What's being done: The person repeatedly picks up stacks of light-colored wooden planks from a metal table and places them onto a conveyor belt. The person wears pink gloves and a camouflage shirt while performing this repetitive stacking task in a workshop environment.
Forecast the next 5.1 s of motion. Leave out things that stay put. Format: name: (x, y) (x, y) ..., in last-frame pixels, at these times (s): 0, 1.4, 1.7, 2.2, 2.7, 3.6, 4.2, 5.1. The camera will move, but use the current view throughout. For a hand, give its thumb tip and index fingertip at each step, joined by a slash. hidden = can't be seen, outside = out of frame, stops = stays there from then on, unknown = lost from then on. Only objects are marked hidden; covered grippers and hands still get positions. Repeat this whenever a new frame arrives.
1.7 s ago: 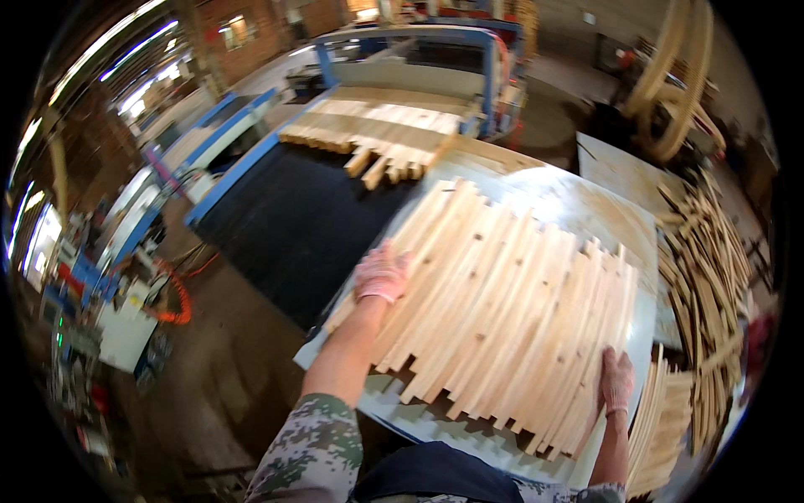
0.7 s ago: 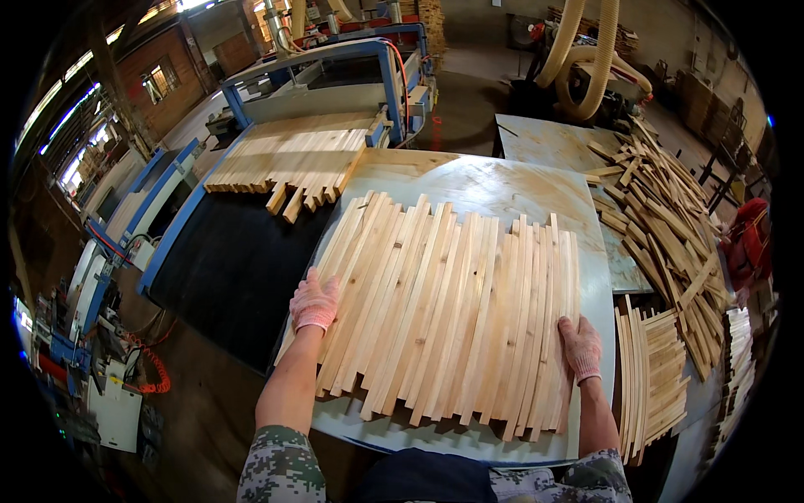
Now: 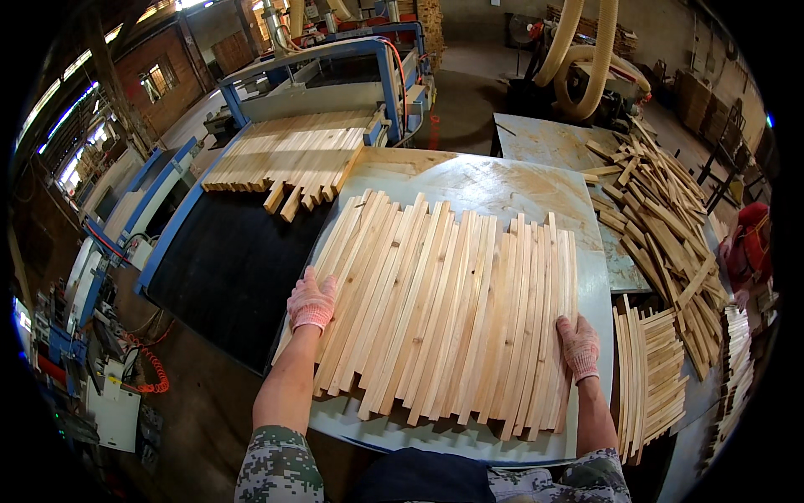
bunch of light wooden planks: (441, 312) (450, 309) (453, 308) (453, 311) (449, 311) (424, 303) (416, 309) (372, 285)
left hand: (332, 279)/(307, 270) (324, 279)/(301, 268) (323, 280)/(300, 269) (320, 280)/(299, 269) (327, 280)/(304, 269) (338, 281)/(312, 261) (329, 295)/(299, 281) (360, 279)/(355, 264)
right hand: (563, 318)/(571, 315) (556, 323)/(573, 317) (556, 322)/(574, 317) (555, 323)/(573, 316) (558, 322)/(571, 316) (555, 336)/(561, 349) (522, 327)/(534, 328) (486, 386)/(471, 370)

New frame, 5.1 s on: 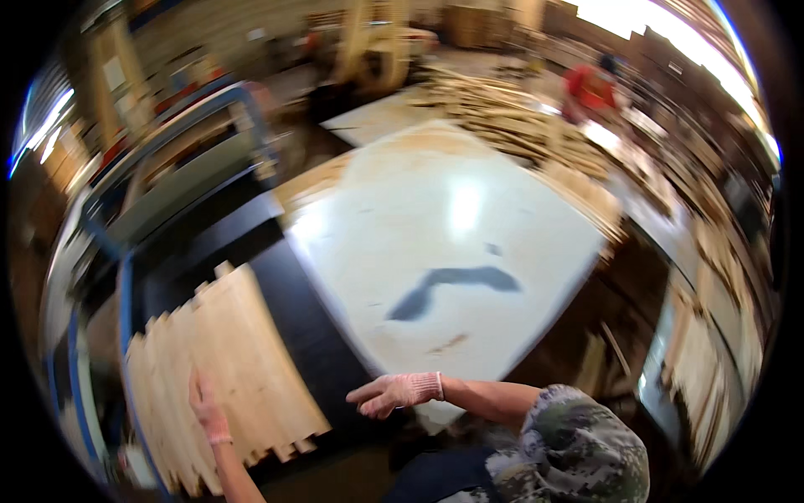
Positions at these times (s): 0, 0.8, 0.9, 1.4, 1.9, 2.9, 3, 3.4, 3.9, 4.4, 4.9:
bunch of light wooden planks: (220, 377) hidden hidden hidden hidden hidden hidden hidden hidden hidden (223, 395)
bunch of light wooden planks: hidden (696, 354) (696, 354) (696, 354) (696, 354) (703, 358) (702, 359) (698, 360) (676, 390) (676, 387) (677, 379)
left hand: (203, 378)/(197, 367) (594, 388)/(589, 383) (595, 388)/(588, 383) (611, 346)/(604, 348) (656, 355)/(648, 349) (673, 355)/(667, 346) (673, 356)/(664, 348) (682, 350)/(675, 331) (650, 364)/(640, 361) (658, 375)/(646, 374) (659, 371)/(649, 369)
right hand: (364, 408)/(352, 400) (572, 449)/(567, 456) (561, 463)/(560, 470) (607, 441)/(601, 450) (676, 416)/(677, 427) (690, 423)/(691, 427) (692, 420)/(695, 424) (704, 395)/(704, 407) (671, 446)/(660, 453) (671, 441)/(665, 447) (682, 429)/(673, 432)

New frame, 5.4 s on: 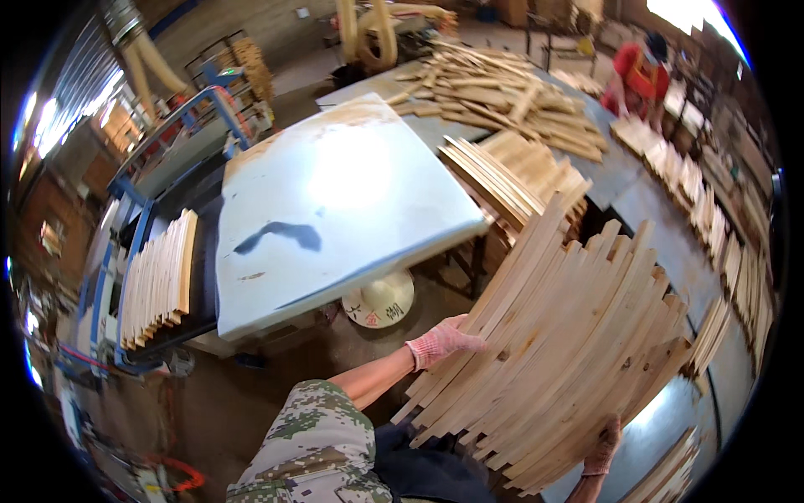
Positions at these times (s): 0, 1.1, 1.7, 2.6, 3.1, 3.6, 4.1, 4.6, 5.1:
bunch of light wooden planks: (158, 277) (158, 277) (158, 277) (158, 277) (158, 277) (161, 292) (148, 256) stops
bunch of light wooden planks: (553, 352) (276, 234) (231, 232) (248, 230) (249, 226) (223, 307) stops
left hand: (486, 346)/(488, 320) (242, 249)/(225, 256) (216, 259)/(206, 259) (234, 246)/(229, 249) (205, 274)/(218, 274) (119, 322)/(111, 320) (112, 325)/(100, 322) (114, 327)/(100, 321) (112, 379)/(115, 373)
right hand: (618, 416)/(607, 419) (343, 213)/(349, 214) (272, 212)/(280, 210) (285, 209)/(308, 208) (266, 209)/(275, 183) (240, 241)/(255, 236) (238, 238)/(250, 227) (238, 239)/(243, 222) (241, 314)/(245, 290)

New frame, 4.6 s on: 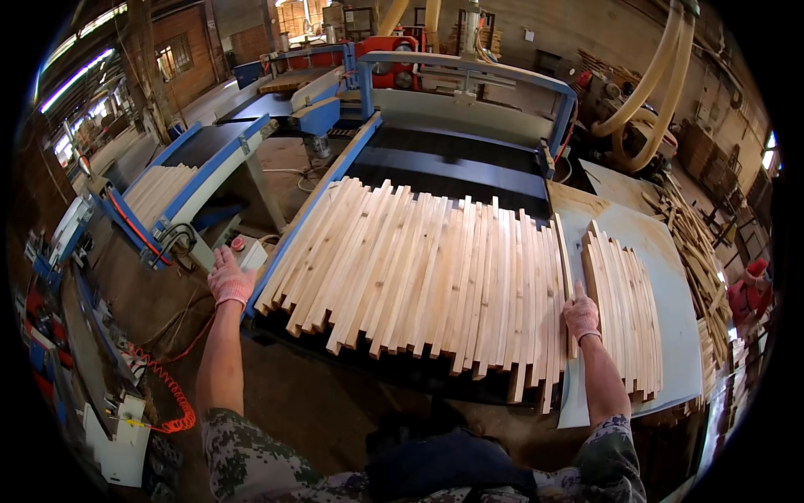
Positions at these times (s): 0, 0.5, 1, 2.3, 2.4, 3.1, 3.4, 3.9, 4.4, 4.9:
left hand: (251, 271)/(222, 244) (247, 397)/(248, 377) outside (238, 490)/(245, 492) (233, 483)/(239, 487) (198, 373)/(203, 381) (218, 339)/(221, 345) (205, 314)/(206, 320) (204, 300)/(209, 305) (216, 328)/(218, 337)
right hand: (572, 301)/(580, 284) (583, 401)/(598, 380) (556, 452)/(578, 430) (203, 450)/(205, 450) (210, 437)/(214, 436) (236, 369)/(245, 371) (258, 351)/(258, 358) (252, 304)/(260, 309) (260, 283)/(264, 288) (252, 287)/(258, 293)

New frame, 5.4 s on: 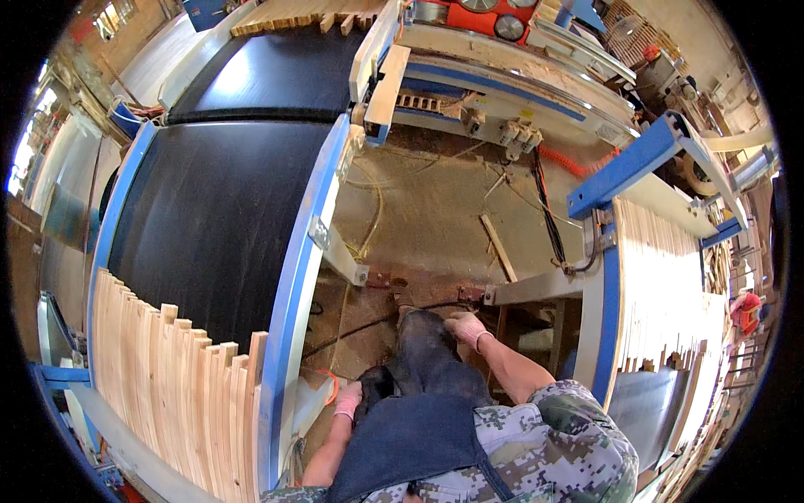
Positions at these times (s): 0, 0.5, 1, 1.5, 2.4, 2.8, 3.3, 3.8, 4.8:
left hand: (366, 391)/(357, 393) (359, 371)/(357, 378) (371, 356)/(370, 360) (377, 350)/(379, 358) (384, 351)/(386, 357) (380, 352)/(381, 359) (368, 356)/(368, 361) (357, 347)/(353, 352) (350, 353)/(346, 356)
right hand: (446, 323)/(445, 320) (371, 155)/(391, 142) (379, 148)/(396, 135) (392, 142)/(405, 129) (396, 141)/(410, 124) (385, 147)/(401, 130) (392, 167)/(402, 160) (439, 282)/(448, 293) (441, 301)/(444, 310)

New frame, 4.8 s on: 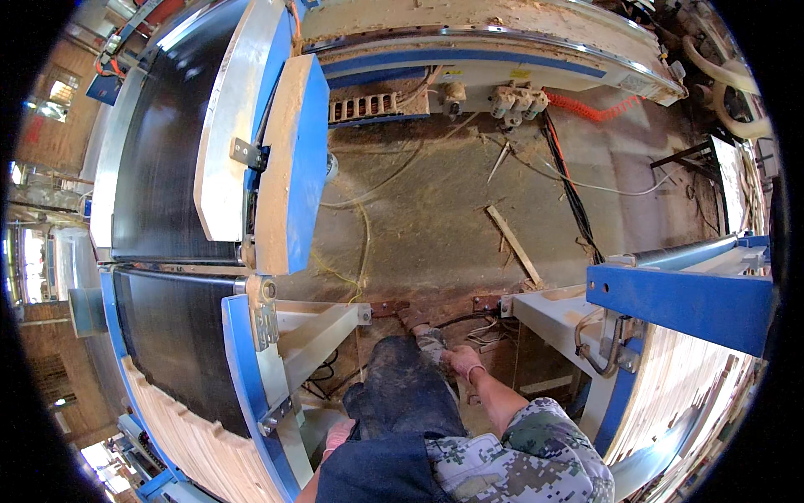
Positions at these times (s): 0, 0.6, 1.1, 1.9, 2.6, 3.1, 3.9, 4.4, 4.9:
left hand: (359, 426)/(358, 424) (366, 420)/(363, 420) (362, 392)/(364, 389) (389, 411)/(391, 402) (450, 445)/(450, 438) (477, 482)/(472, 478) (565, 479)/(555, 479) (653, 478)/(654, 470) (688, 430)/(692, 419)
right hand: (443, 353)/(449, 356) (446, 352)/(453, 355) (450, 360)/(458, 359) (448, 467)/(449, 465) outside outside outside (653, 461)/(653, 460) (719, 407)/(723, 397)

